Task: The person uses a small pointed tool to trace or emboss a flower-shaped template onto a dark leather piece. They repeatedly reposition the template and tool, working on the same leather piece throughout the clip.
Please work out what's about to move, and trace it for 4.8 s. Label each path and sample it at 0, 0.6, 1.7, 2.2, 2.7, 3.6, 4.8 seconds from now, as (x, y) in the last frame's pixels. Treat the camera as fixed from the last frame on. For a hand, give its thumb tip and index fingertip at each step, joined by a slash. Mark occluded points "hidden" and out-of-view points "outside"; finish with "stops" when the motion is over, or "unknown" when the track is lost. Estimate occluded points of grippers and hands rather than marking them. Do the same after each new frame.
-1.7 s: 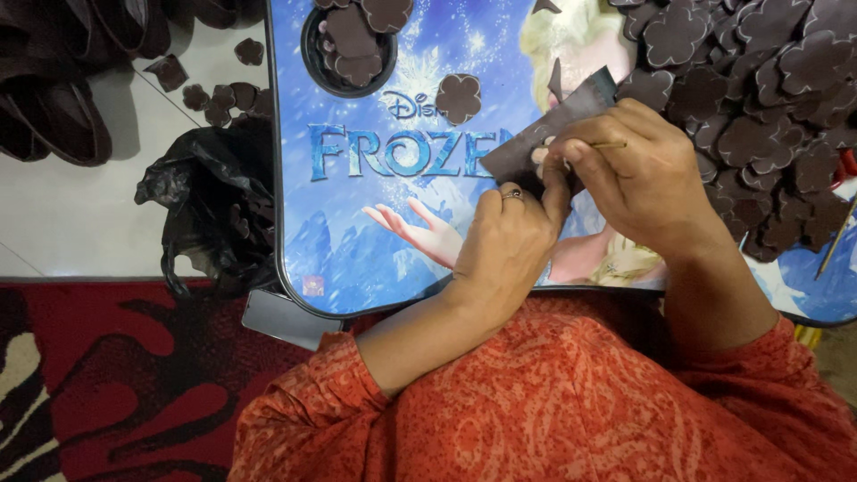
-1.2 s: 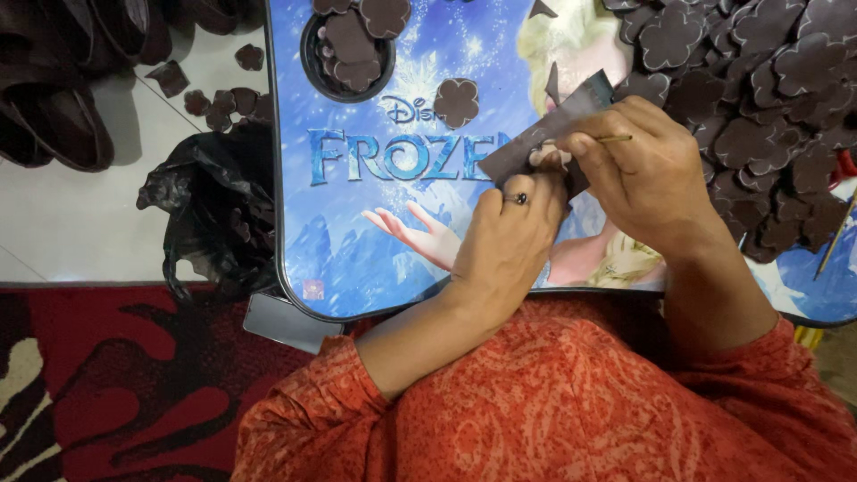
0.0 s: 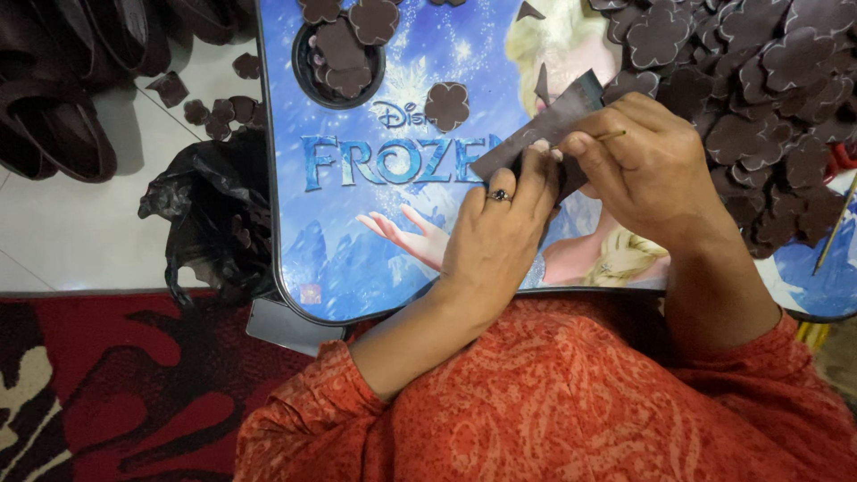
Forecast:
thin gold tracing tool: (600, 137) (606, 135) (594, 145) (628, 163) (610, 176) (581, 193) (603, 182)
pink flower template: (546, 150) (547, 151) (545, 165) (535, 168) (540, 162) (544, 154) (547, 151)
left hand: (529, 208)/(543, 149) (529, 207)/(548, 149) (528, 167)/(529, 163) (530, 167)/(526, 158) (533, 165)/(532, 154) (535, 157)/(542, 148) (537, 152)/(538, 143)
right hand: (567, 139)/(583, 143) (580, 135)/(594, 144) (569, 147)/(582, 153) (609, 144)/(592, 158) (603, 161)/(588, 174) (563, 180)/(557, 179) (588, 166)/(576, 173)

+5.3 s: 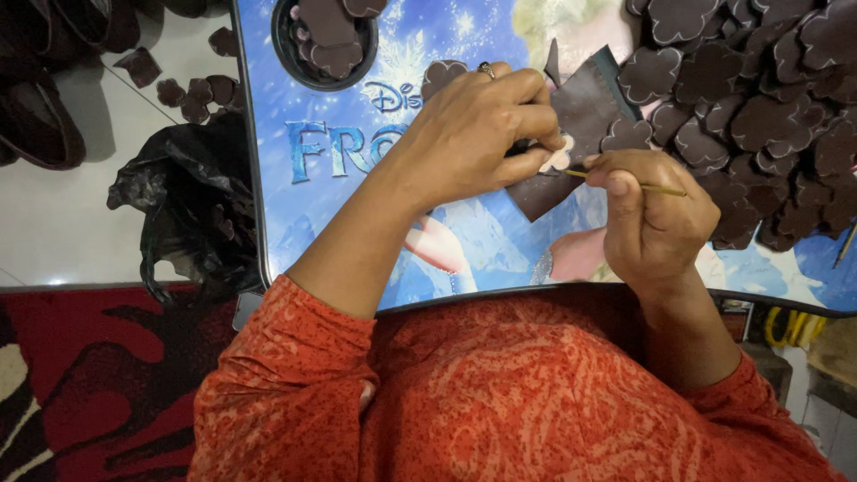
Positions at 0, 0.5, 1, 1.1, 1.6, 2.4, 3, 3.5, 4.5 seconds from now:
thin gold tracing tool: (629, 183) (623, 185) (665, 181) (693, 189) (647, 155) (638, 167) (605, 135) (693, 97) (639, 144)
pink flower template: (557, 153) (560, 150) (560, 146) (559, 143) (580, 108) (510, 7) (539, 70) (659, 55) (563, 140)
brown leather flower cutout: hidden hidden (555, 149) (555, 149) (555, 149) (561, 148) (570, 101) (627, 136) hidden
brown leather flower cutout: (445, 82) (445, 82) (445, 82) (445, 82) (445, 82) (445, 82) (445, 82) (435, 85) (529, 150)
left hand: (547, 155)/(549, 143) (550, 153)/(551, 141) (558, 157)/(557, 131) (563, 166)/(562, 123) (558, 105)/(559, 86) (484, 9)/(478, 1) (520, 72)/(526, 50) (447, 101)/(427, 60) (524, 153)/(541, 116)
right hand: (616, 162)/(599, 178) (608, 168)/(599, 175) (657, 165)/(631, 172) (684, 171)/(653, 175) (642, 146)/(644, 133) (598, 145)/(611, 133) (556, 106)/(571, 91) (660, 65)/(661, 49) (591, 133)/(594, 112)

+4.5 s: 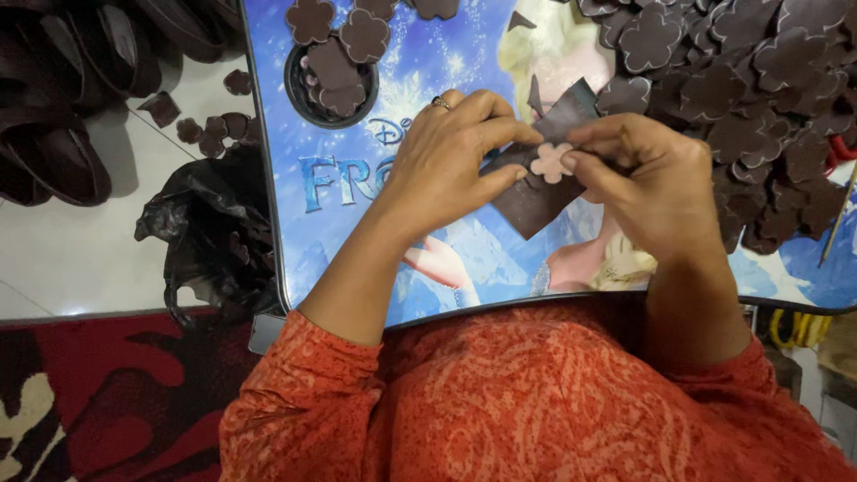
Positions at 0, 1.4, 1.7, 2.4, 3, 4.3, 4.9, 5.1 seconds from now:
thin gold tracing tool: (613, 163) (589, 188) (598, 186) (602, 176) (604, 175) (614, 171) stops
brown leather flower cutout: (522, 171) (542, 162) (544, 163) (545, 161) (546, 159) (547, 149) stops
left hand: (518, 174)/(530, 144) (530, 162)/(526, 140) (529, 162)/(528, 140) (531, 168)/(532, 139) (532, 155)/(534, 136) (535, 165)/(534, 136) stops
right hand: (573, 155)/(575, 138) (560, 177)/(572, 154) (560, 177)/(569, 156) (565, 169)/(571, 149) (565, 168)/(571, 148) (574, 169)/(582, 149) (571, 169)/(581, 149) (572, 169)/(582, 157)

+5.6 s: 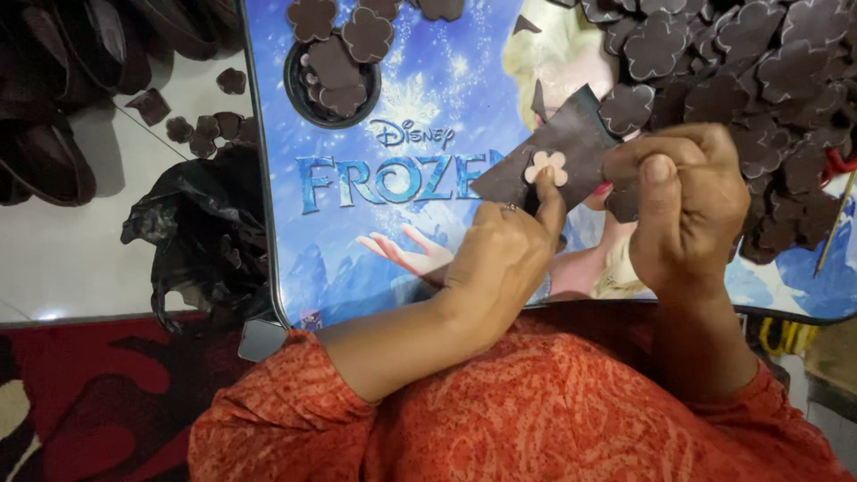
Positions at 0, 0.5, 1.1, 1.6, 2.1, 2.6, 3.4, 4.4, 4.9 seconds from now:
thin gold tracing tool: (663, 163) (601, 160) (586, 157) (595, 152) (606, 156) (618, 156) (624, 163) (620, 163) (620, 175)
left hand: (523, 228)/(543, 176) (527, 227)/(538, 177) (527, 225)/(536, 177) (531, 218)/(535, 171) (530, 221)/(535, 185) (529, 214)/(537, 167) (526, 214)/(542, 163) (525, 208)/(535, 178) (530, 187)/(540, 164)
right hand: (650, 150)/(620, 170) (569, 150)/(558, 157) (558, 147)/(558, 151) (570, 137)/(570, 147) (584, 138)/(583, 151) (594, 139)/(587, 149) (609, 154)/(597, 163) (595, 147)/(592, 162) (602, 160)/(589, 187)

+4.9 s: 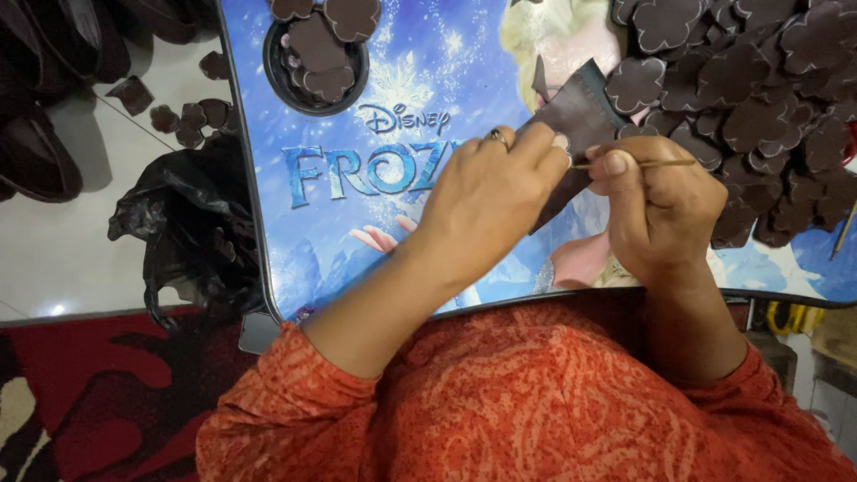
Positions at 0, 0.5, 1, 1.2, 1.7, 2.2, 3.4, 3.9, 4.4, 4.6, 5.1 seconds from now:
thin gold tracing tool: (635, 165) (620, 173) (625, 169) (617, 173) (601, 186) (593, 186) (598, 180) (702, 170) (667, 147) (636, 141) (642, 144)
pink flower template: (556, 147) (558, 154) (559, 154) (559, 153) (557, 154) (556, 155) (556, 153) (558, 150) (546, 92) (539, 81) (540, 95)
left hand: (538, 178)/(548, 154) (540, 162)/(546, 154) (538, 163)/(547, 153) (542, 162)/(549, 151) (546, 164)/(552, 151) (544, 163)/(551, 152) (543, 154)/(554, 143) (555, 163)/(554, 119) (538, 100)/(533, 90) (524, 82)/(521, 71) (528, 89)/(540, 73)
right hand: (616, 150)/(602, 178) (591, 158)/(586, 177) (598, 152)/(597, 171) (588, 159)/(588, 173) (572, 174)/(572, 180) (564, 171)/(562, 172) (566, 169)/(567, 172) (693, 151)/(654, 168) (673, 150)/(644, 133) (641, 147)/(623, 137) (642, 151)/(630, 126)

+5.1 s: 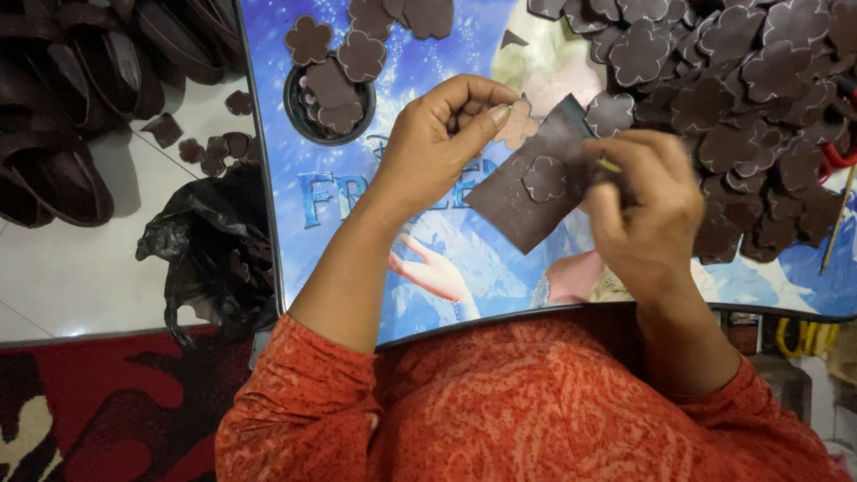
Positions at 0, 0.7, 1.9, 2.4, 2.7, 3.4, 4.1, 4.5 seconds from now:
thin gold tracing tool: (609, 166) (630, 165) (582, 148) (578, 145) (580, 147) (587, 150) stops
pink flower template: (514, 123) (582, 162) (564, 149) (562, 146) (565, 147) (575, 148) stops
black plastic bag: (212, 257) (212, 257) (219, 240) (217, 236) (208, 238) (209, 232) (165, 280) (165, 280)
stack of brown leather flower cutouts: hidden hidden hidden hidden hidden hidden (313, 88) (461, 70)
left hand: (503, 117)/(514, 103) (539, 187)/(537, 158) (243, 241)/(241, 249) (223, 229)/(189, 209) (201, 225)/(189, 223) (192, 220)/(189, 223) (328, 121)/(294, 70) (473, 156)/(458, 50)
right hand: (611, 173)/(597, 149) (608, 153)/(615, 167) (568, 144)/(588, 147) (566, 142)/(589, 140) (567, 149)/(588, 137) (574, 153)/(597, 137) (574, 156)/(596, 146) (575, 156)/(598, 145)

